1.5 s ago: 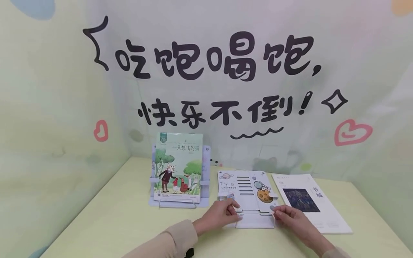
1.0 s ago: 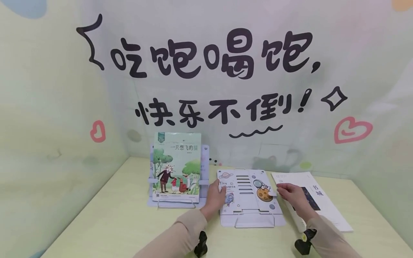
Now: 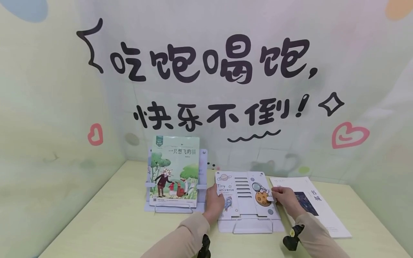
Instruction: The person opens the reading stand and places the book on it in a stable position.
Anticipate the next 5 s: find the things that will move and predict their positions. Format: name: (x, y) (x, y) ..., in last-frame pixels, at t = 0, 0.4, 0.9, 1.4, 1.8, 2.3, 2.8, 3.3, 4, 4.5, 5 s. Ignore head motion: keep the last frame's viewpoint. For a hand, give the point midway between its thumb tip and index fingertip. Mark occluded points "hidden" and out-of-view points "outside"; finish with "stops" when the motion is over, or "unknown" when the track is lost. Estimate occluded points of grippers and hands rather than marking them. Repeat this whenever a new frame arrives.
left hand: (214, 185) (213, 187) (217, 184) (216, 181) (215, 178) (217, 164) (243, 161) (253, 165) (253, 169) (253, 173) (250, 176)
right hand: (266, 191) (267, 189) (271, 189) (274, 187) (275, 189) (275, 194) (274, 200) (270, 206) (279, 202) (277, 198) (271, 194)

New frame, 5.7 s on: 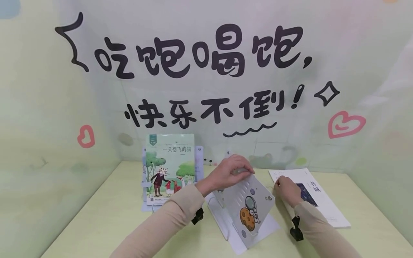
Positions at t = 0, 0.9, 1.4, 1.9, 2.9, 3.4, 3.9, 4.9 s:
white space-themed reading stand: (239, 200) (233, 193) (232, 193) (233, 193) (238, 194) (240, 195) stops
left hand: (245, 173) (235, 168) (232, 168) (235, 168) (244, 170) (248, 171) (250, 172) (252, 173)
right hand: (272, 187) (279, 195) (262, 207) (253, 213) stops

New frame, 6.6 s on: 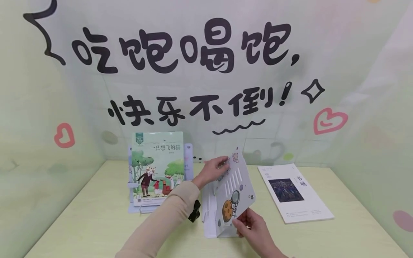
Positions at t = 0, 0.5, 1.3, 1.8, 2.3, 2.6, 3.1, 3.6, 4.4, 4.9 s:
white space-themed reading stand: (232, 192) (235, 192) (236, 179) (233, 173) (232, 171) stops
left hand: (223, 161) (218, 161) (203, 164) (200, 168) (199, 170) (200, 171) (200, 171) (208, 171) (257, 205) (266, 211)
right hand: (228, 217) (239, 216) (258, 188) (256, 176) (254, 171) (253, 169) (254, 168) (301, 183) (310, 200) (309, 203)

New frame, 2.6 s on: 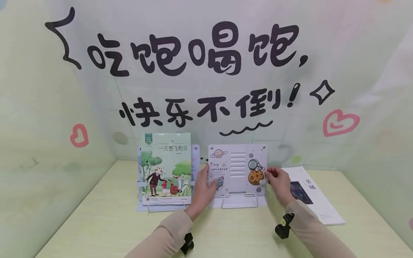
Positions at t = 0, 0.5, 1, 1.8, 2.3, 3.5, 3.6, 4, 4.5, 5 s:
white book with dark cover picture: (305, 193) (305, 193) (305, 193) (305, 193) (300, 195) (301, 197) (302, 198) (304, 196) (318, 196) (303, 182)
left hand: (206, 171) (206, 172) (215, 172) (264, 207) (273, 214) (282, 209) (283, 209) (285, 210) (291, 213) (273, 200)
right hand: (260, 171) (261, 170) (310, 186) (319, 204) (319, 206) (321, 208) (321, 209) (321, 210) (324, 204) (318, 191)

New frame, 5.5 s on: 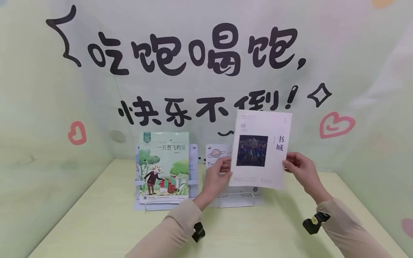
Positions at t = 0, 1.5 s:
white book with dark cover picture: (260, 150) (237, 166)
left hand: (226, 166) (208, 172)
right hand: (276, 159) (253, 172)

